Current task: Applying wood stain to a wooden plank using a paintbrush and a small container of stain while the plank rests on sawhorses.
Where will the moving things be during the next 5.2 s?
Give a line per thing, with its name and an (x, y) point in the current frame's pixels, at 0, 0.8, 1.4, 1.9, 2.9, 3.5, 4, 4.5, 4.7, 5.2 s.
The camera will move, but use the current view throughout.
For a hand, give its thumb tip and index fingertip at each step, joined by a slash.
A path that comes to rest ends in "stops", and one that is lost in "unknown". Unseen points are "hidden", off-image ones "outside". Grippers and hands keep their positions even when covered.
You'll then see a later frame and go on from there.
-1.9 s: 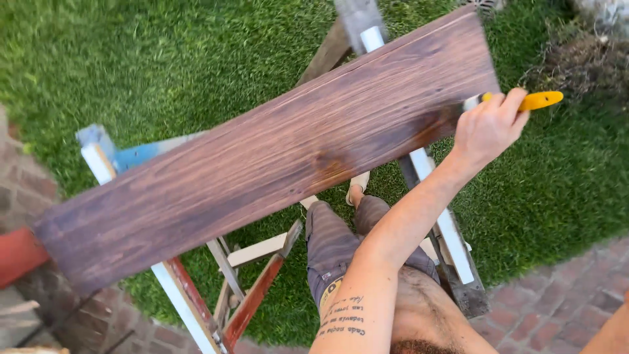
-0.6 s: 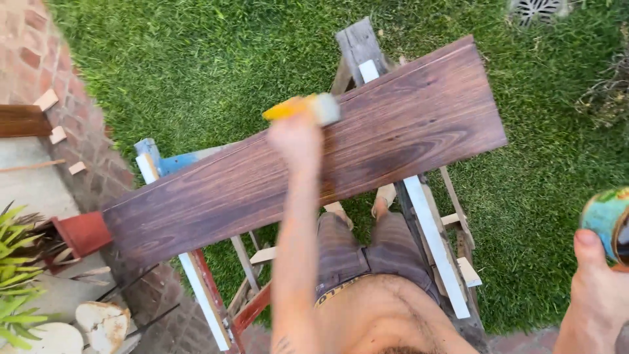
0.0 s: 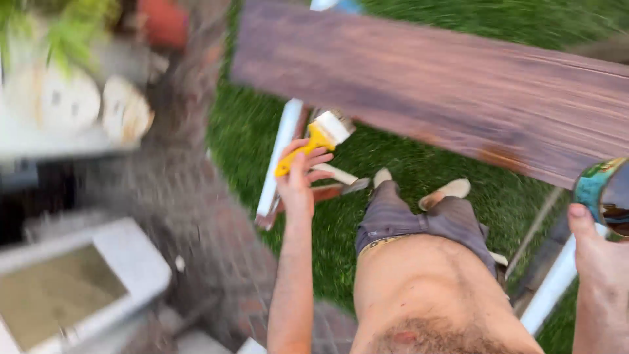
long wooden plank: (491, 96) (491, 96) (491, 96) (491, 96) (489, 107) (484, 112) (491, 124) (501, 116) (497, 112) (505, 74)
yellow-handled paintbrush: (317, 141) (472, 230) outside outside (531, 327) stops
small green can of stain: (605, 197) (516, 285) outside (503, 349) stops
left hand: (302, 152)/(307, 142) (405, 196)/(416, 190) outside (496, 336)/(494, 316) outside/(526, 20) outside/(520, 23) (558, 20)/(497, 58) (557, 5)/(491, 57) outside/(498, 42) (505, 16)/outside
right hand: (577, 203)/(606, 190) (486, 274)/(556, 296) (496, 347)/outside (460, 333)/outside (455, 153)/(468, 135) (464, 157)/(474, 140) (503, 151)/(506, 132) (547, 89)/(529, 97) (548, 78)/(531, 88) (563, 29)/(540, 50)

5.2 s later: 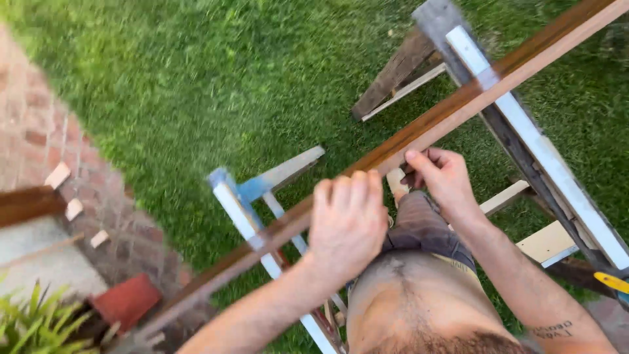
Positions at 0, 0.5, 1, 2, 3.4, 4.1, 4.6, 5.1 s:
long wooden plank: (393, 155) (391, 145) (389, 143) (380, 136) (415, 162) (383, 140) (383, 144) (388, 140)
left hand: (377, 211)/(374, 175) (393, 197)/(375, 164) (392, 185)/(375, 155) (358, 146)/(357, 134) (392, 173)/(387, 158) (352, 134)/(338, 114) (346, 124)/(340, 110) (346, 120)/(343, 116)
right hand: (404, 151)/(407, 169) (400, 141)/(405, 158) (392, 151)/(384, 155) (386, 146)/(381, 152) (416, 175)/(406, 180) (412, 166)/(406, 180) (422, 174)/(413, 185) (423, 174)/(412, 185)

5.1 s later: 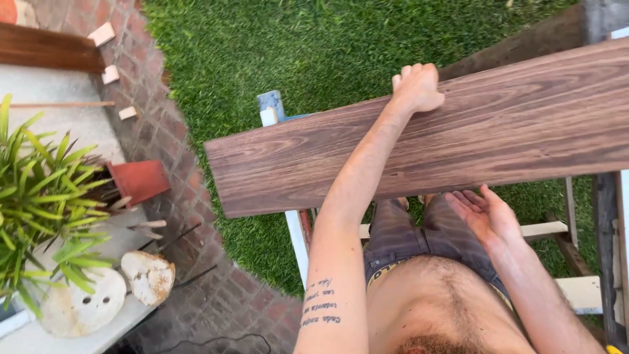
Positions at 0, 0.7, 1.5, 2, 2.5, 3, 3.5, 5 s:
long wooden plank: (457, 133) (452, 111) stops
yellow-handled paintbrush: outside outside outside outside (551, 260) (257, 275) (265, 229) (239, 162)
small green can of stain: outside outside outside outside outside (372, 219) (299, 212) (312, 146)
left hand: (434, 96)/(432, 90) (577, 258)/(596, 244) outside outside (569, 350)/(579, 312) (213, 323)/(231, 300) (242, 243)/(242, 244) (223, 166)/(224, 162)
right hand: (484, 186)/(464, 191) outside outside outside outside (354, 235)/(371, 194) (299, 225)/(285, 190) (310, 166)/(310, 123)

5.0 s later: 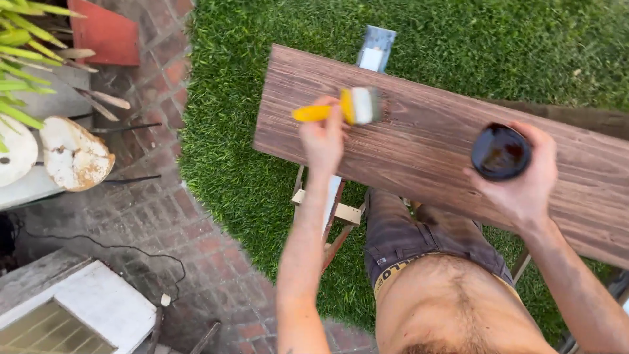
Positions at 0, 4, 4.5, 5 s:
yellow-handled paintbrush: (342, 108) (333, 178) (215, 138) (331, 142)
small green can of stain: (500, 152) (588, 254) (559, 262) (533, 245)
left hand: (338, 108)/(341, 103) (340, 199)/(343, 192) (233, 135)/(231, 130) (344, 152)/(340, 138)
right hand: (469, 169)/(517, 127) (577, 284)/(583, 261) (539, 273)/(556, 252) (504, 259)/(546, 211)

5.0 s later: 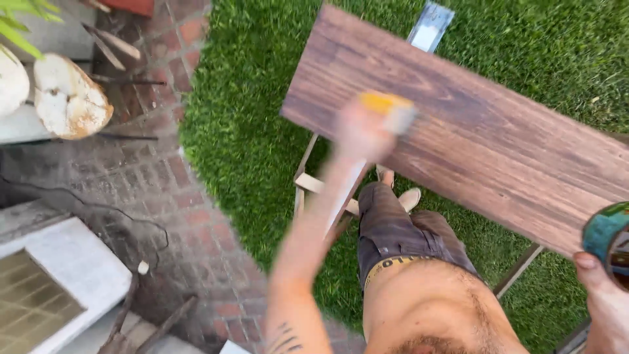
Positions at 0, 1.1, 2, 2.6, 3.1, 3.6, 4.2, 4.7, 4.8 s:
yellow-handled paintbrush: (385, 110) (605, 171) (449, 115) (364, 64) (361, 91) (362, 70) (621, 172) (465, 50) (529, 92)
small green can of stain: (609, 241) (581, 175) (586, 168) (614, 185) (605, 214) outside outside outside outside
left hand: (399, 122)/(396, 108) (619, 180)/(621, 175) (438, 105)/(442, 108) (373, 75)/(371, 75) (369, 97)/(365, 88) (359, 61)/(361, 58) (601, 177)/(622, 162) (468, 66)/(472, 54) (528, 105)/(533, 95)
right hand: (578, 251)/(624, 208) (537, 179)/(620, 139) (540, 179)/(617, 141) (567, 195)/outside (577, 224)/(600, 208) unknown

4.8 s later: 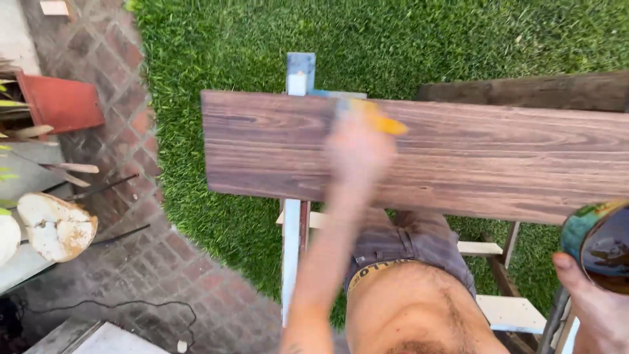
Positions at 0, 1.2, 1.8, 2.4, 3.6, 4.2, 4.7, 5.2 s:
yellow-handled paintbrush: (368, 115) (431, 133) (351, 175) (343, 211) (519, 264) (516, 250) (326, 211) (374, 196)
small green can of stain: (599, 244) outside outside (608, 262) (616, 303) outside outside outside
left hand: (372, 126)/(372, 116) (446, 123)/(441, 119) (362, 169)/(361, 169) (358, 217)/(345, 210) (515, 266)/(519, 253) (517, 258)/(525, 247) (345, 214)/(334, 213) (398, 207)/(389, 203)
right hand: (558, 250)/(593, 227) outside outside (587, 283)/(594, 255) (588, 321)/(598, 298) outside (624, 288)/outside outside

